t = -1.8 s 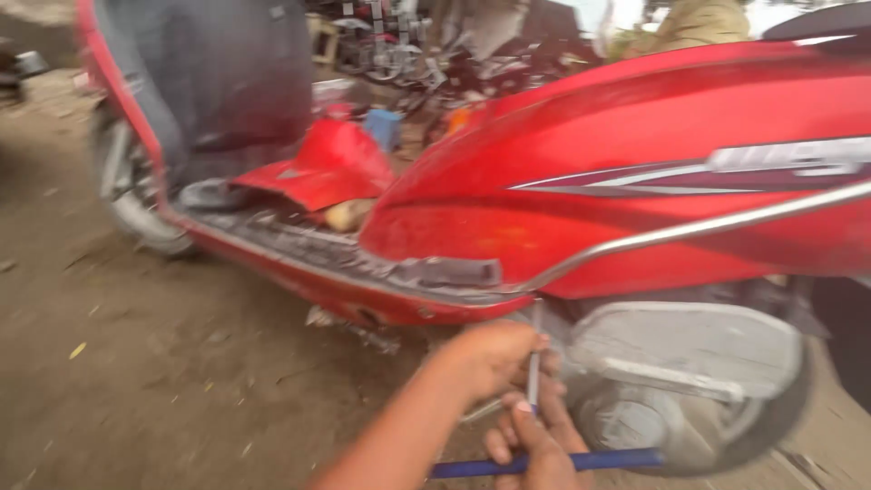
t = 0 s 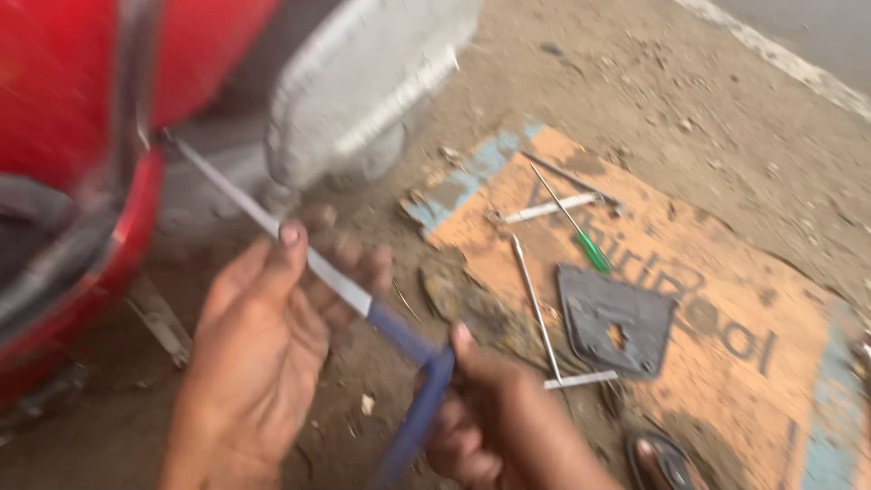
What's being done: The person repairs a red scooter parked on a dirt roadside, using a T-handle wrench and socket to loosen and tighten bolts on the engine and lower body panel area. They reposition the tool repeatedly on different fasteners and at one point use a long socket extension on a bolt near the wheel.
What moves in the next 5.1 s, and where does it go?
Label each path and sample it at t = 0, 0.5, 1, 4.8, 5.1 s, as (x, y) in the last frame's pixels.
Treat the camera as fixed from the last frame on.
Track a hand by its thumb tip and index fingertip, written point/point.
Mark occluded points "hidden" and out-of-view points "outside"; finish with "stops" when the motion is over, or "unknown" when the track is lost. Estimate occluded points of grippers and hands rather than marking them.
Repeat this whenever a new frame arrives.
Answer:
blue-handled T-handle socket wrench: (370, 309) (380, 323) (366, 316) (352, 254) (370, 258)
left hand: (303, 236)/(336, 236) (312, 237)/(344, 253) (287, 242)/(329, 251) (301, 217)/(328, 213) (325, 214)/(350, 217)
right hand: (469, 363)/(448, 390) (475, 344)/(453, 401) (456, 355)/(432, 431) (390, 247)/(363, 232) (478, 282)/(494, 258)

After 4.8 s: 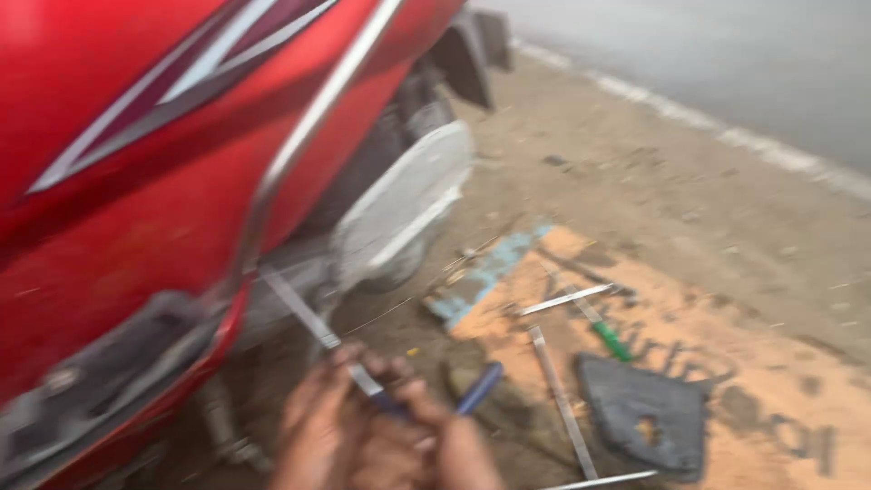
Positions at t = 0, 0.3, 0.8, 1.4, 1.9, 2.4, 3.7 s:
blue-handled T-handle socket wrench: (373, 392) (387, 394) (416, 402) (397, 409) (411, 401) (399, 411) (395, 414)
left hand: (334, 366)/(355, 359) (352, 363)/(371, 362) (371, 360)/(398, 362) (346, 369)/(362, 367) (353, 365)/(375, 353) (344, 365)/(367, 358) (344, 360)/(362, 355)
right hand: (400, 385)/(381, 373) (468, 412)/(484, 386) (423, 410)/(425, 397) (426, 441)/(424, 405) (488, 403)/(485, 381) (456, 405)/(417, 382) (463, 474)/(467, 459)

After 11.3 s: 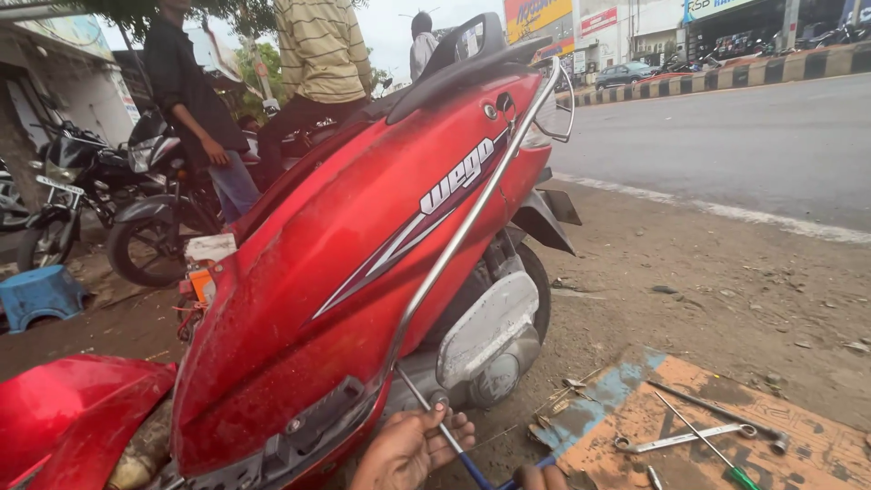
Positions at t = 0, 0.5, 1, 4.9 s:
blue-handled T-handle socket wrench: (461, 455) (470, 459) (449, 433) (445, 469)
left hand: (438, 406)/(449, 412) (441, 406)/(451, 413) (425, 391)/(438, 397) (420, 412)/(432, 418)

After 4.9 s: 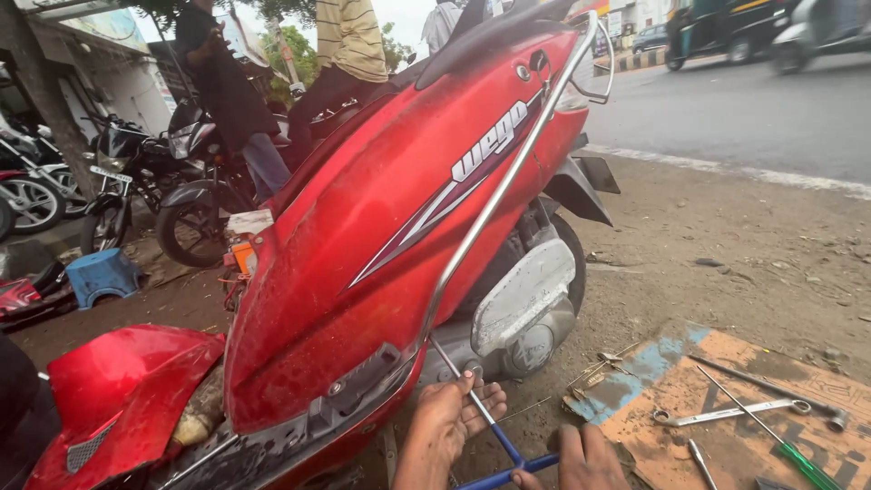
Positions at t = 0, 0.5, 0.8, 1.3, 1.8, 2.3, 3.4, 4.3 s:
blue-handled T-handle socket wrench: (493, 425) (491, 417) (496, 417) (496, 429) (504, 418) (501, 425) (511, 422) (493, 436)

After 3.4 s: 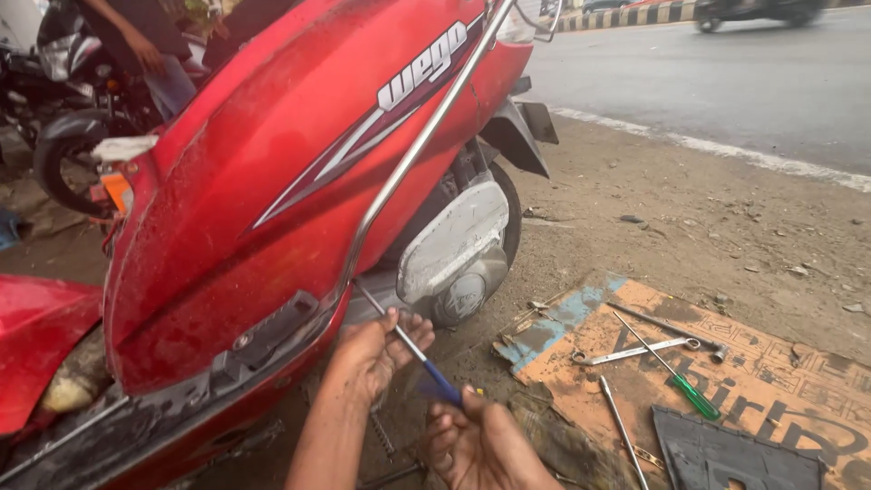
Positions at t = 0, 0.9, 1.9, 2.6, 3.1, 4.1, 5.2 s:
blue-handled T-handle socket wrench: (426, 363) (406, 378) (401, 365) (427, 326) (396, 331) (391, 335) (399, 341)
left hand: (389, 313)/(400, 319) (377, 319)/(383, 320) (376, 303)/(384, 302) (380, 292)/(389, 288) (373, 291)/(377, 291) (377, 293)/(381, 287) (370, 288)/(379, 285)
right hand: (455, 399)/(451, 403) (461, 409)/(455, 421) (421, 447)/(400, 395) (429, 389)/(458, 350) (391, 359)/(388, 355) (386, 373)/(382, 373) (353, 377)/(346, 387)

